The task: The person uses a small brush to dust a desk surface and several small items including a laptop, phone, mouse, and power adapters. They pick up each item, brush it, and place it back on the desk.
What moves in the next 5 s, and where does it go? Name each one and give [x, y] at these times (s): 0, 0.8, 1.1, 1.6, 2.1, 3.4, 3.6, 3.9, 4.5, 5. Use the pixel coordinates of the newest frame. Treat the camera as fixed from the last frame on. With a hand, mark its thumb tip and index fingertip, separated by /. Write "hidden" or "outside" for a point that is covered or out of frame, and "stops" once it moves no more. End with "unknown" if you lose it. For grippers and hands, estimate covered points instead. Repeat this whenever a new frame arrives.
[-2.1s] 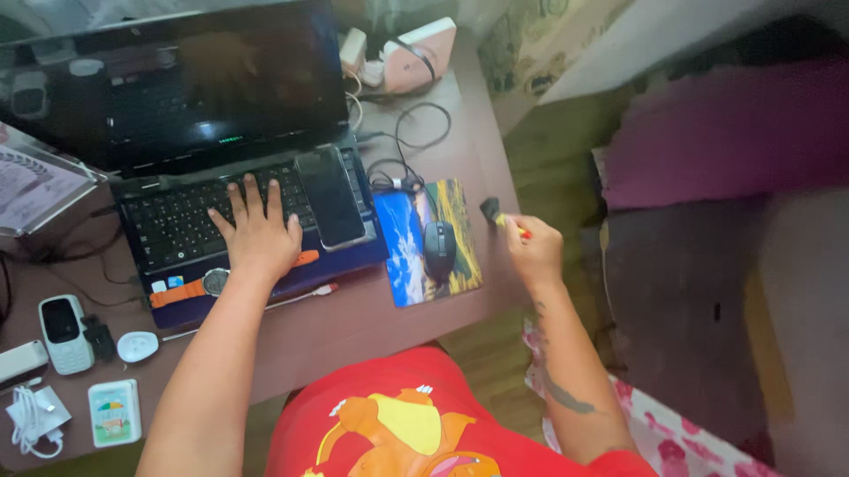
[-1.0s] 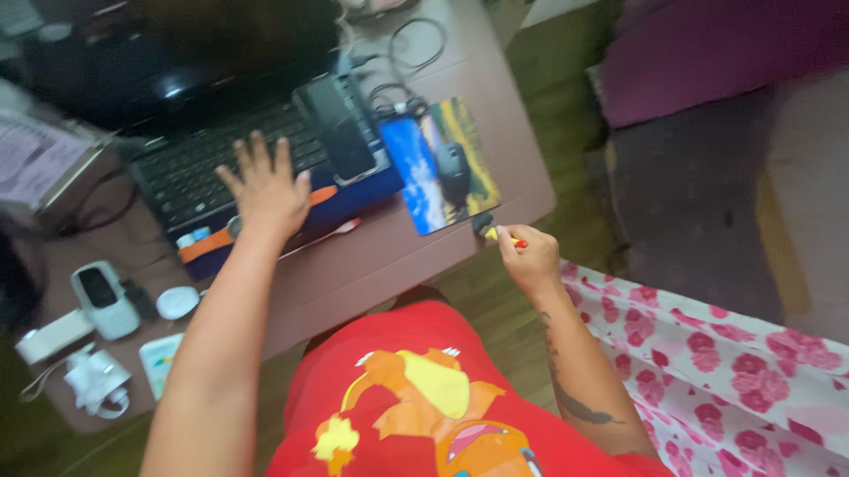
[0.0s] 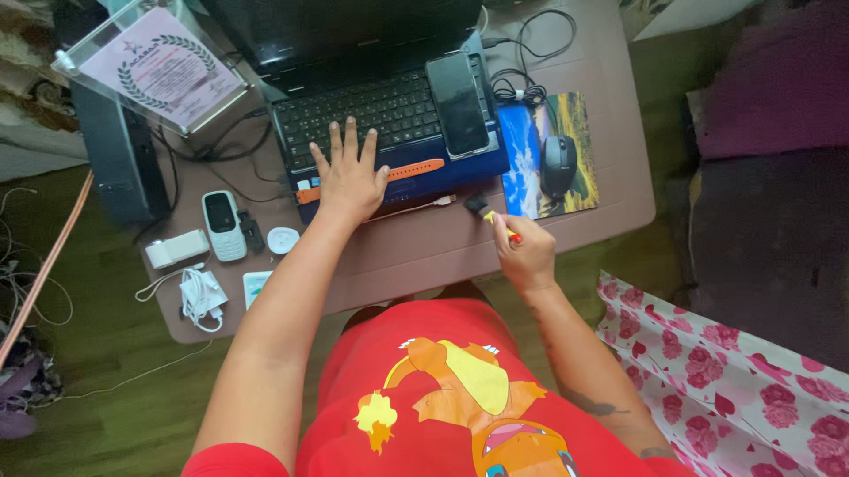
small yellow-handled brush: [494, 220] [440, 220] [466, 222] [380, 241] [414, 235] [430, 292] [391, 301] [337, 294] [237, 287] [230, 289]
white case with green label: [256, 288] [256, 288] [256, 288] [256, 288] [256, 288] [256, 288] [256, 288] [256, 288] [229, 295] [211, 307]
left hand: [386, 170]/[371, 131] [377, 175]/[363, 137] [378, 177]/[363, 138] [372, 181]/[355, 142] unknown
right hand: [494, 218]/[495, 219] [446, 214]/[454, 222] [465, 212]/[480, 230] [381, 244]/[395, 247] [414, 234]/[428, 243] [427, 300]/[440, 296] [402, 302]/[402, 293] [360, 290]/[359, 279] [279, 270]/[273, 259] [264, 273]/[263, 263]

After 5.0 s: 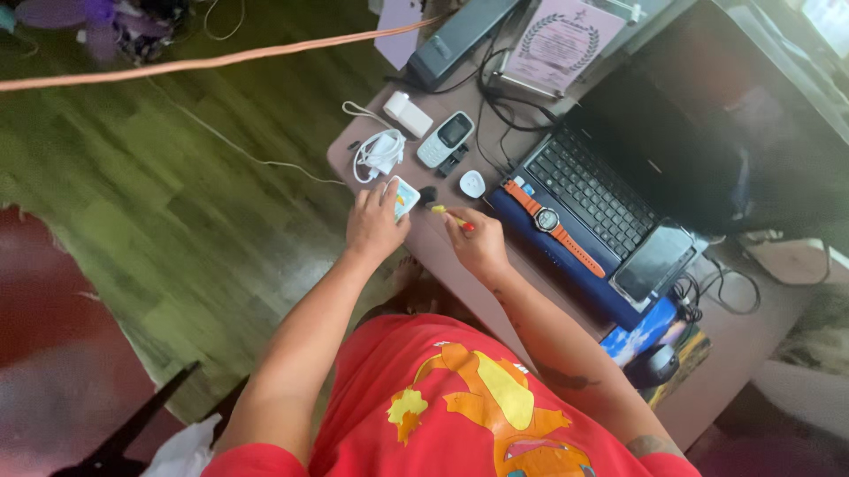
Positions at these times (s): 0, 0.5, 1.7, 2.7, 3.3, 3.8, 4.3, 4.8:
small yellow-handled brush: [444, 212] [464, 203] [452, 203] [460, 232] [482, 265] [464, 245] stops
white case with green label: [402, 197] [395, 196] [398, 196] [410, 196] [501, 235] [584, 310] [677, 351] [777, 381]
left hand: [403, 216]/[392, 178] [401, 214]/[382, 177] [400, 213]/[383, 176] [409, 213]/[396, 175] [479, 247]/[489, 209] [544, 312]/[593, 295] [624, 326]/[636, 298] [727, 338]/[732, 336]
right hand: [444, 217]/[447, 209] [468, 211]/[469, 204] [454, 219]/[456, 209] [470, 262]/[468, 245] [503, 303]/[497, 283] [562, 311]/[563, 291] [652, 365]/[658, 351] [730, 386]/[738, 374]

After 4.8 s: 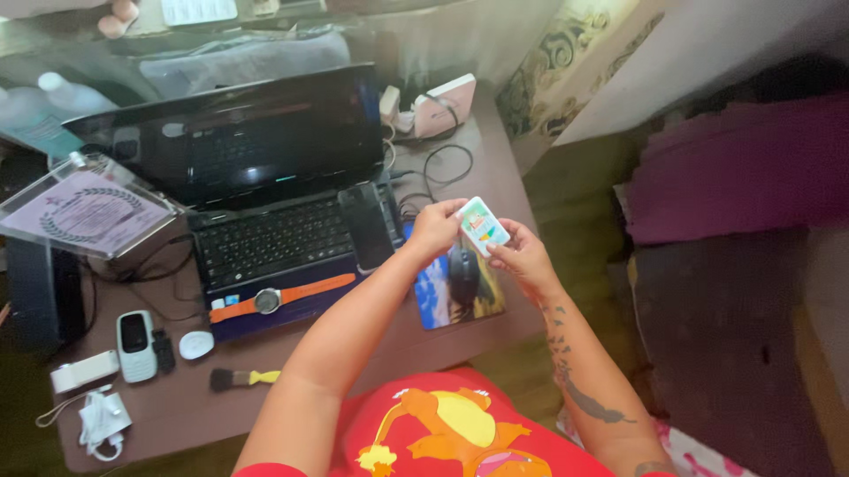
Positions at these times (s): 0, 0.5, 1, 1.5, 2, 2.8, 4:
white case with green label: [482, 227] [500, 152] [491, 103] [489, 95] [498, 101] [455, 123] [455, 123]
white mini handheld fan with strap: [85, 371] [85, 371] [85, 371] [85, 371] [85, 371] [85, 371] [66, 360]
left hand: [462, 213]/[468, 203] [479, 170]/[468, 155] [444, 226]/[435, 212] [429, 237]/[421, 228] [428, 248]/[421, 232] [231, 283]/[218, 269] [41, 398]/[47, 394]
right hand: [490, 246]/[493, 225] [492, 171]/[518, 145] [482, 120]/[501, 104] [477, 109]/[497, 93] [487, 101]/[504, 100] [222, 285]/[208, 267] [83, 368]/[59, 347]

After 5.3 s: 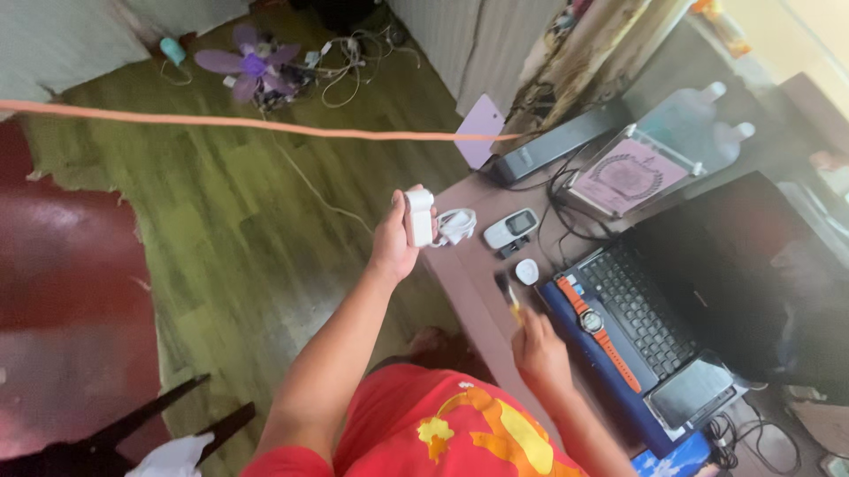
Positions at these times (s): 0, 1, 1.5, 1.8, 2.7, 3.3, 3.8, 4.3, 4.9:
small yellow-handled brush: [515, 307] [418, 248] [405, 240] [402, 244] [411, 242] [405, 249] [399, 268] [402, 256] [403, 258]
white mini handheld fan with strap: [419, 217] [378, 229] [374, 228] [365, 230] [356, 238] stops
left hand: [394, 194]/[421, 189] [349, 208]/[373, 198] [345, 209]/[371, 200] [335, 209]/[368, 203] [323, 201]/[361, 220] [322, 200]/[359, 212] [311, 197]/[355, 208] [307, 198]/[353, 209] [327, 206]/[373, 198]
right hand: [519, 332]/[521, 311] [439, 280]/[420, 255] [431, 272]/[412, 245] [430, 272]/[411, 247] [433, 273]/[417, 248] [429, 276]/[412, 253] [424, 288]/[407, 269] [424, 286]/[409, 270] [430, 280]/[415, 263]

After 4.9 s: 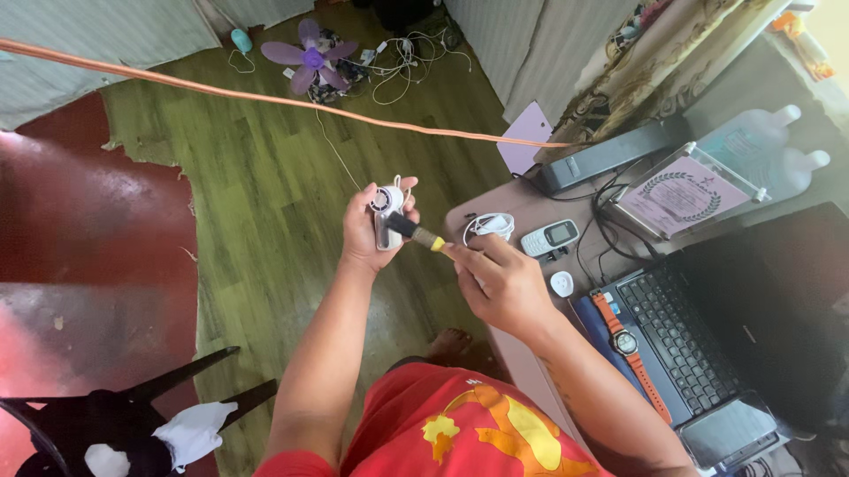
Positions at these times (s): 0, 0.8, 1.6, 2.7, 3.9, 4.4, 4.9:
small yellow-handled brush: [436, 244] [435, 237] [447, 233] [447, 229] [456, 237] [474, 237] [468, 238]
white mini handheld fan with strap: [387, 217] [385, 222] [384, 221] [401, 215] [403, 218] stops
left hand: [368, 185]/[413, 182] [363, 189]/[425, 178] [359, 190]/[421, 178] [377, 183]/[415, 181] [384, 187]/[420, 187] [395, 190]/[427, 194] [393, 192]/[419, 193]
right hand: [463, 265]/[450, 247] [462, 264]/[449, 242] [470, 258]/[464, 237] [484, 258]/[481, 248] [494, 261]/[493, 253] [505, 257]/[504, 249] [508, 256]/[507, 250]

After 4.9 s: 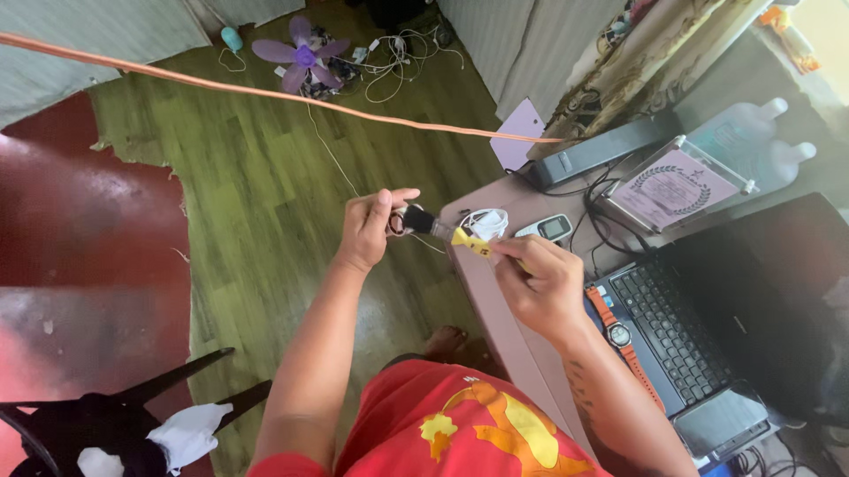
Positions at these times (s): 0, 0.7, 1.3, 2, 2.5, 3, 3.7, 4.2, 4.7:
small yellow-handled brush: [460, 236] [484, 225] [512, 214] [496, 237] [513, 246] [531, 262] [554, 287] [581, 318] [630, 337]
white mini handheld fan with strap: [401, 220] [402, 221] [414, 218] [431, 239] [446, 234] [465, 216] [498, 225] [533, 238] [561, 256]
left hand: [386, 191]/[412, 192] [389, 214]/[400, 179] [429, 239]/[417, 197] [440, 261]/[444, 223] [458, 260]/[456, 219] [452, 193]/[480, 203] [477, 200]/[518, 223] [513, 214]/[553, 242] [544, 231]/[583, 263]
right hand: [500, 254]/[499, 247] [522, 253]/[518, 238] [548, 225]/[552, 213] [525, 236]/[529, 236] [542, 249]/[546, 247] [563, 276]/[567, 277] [567, 315]/[582, 314] [596, 344]/[612, 349] [631, 366]/[648, 375]

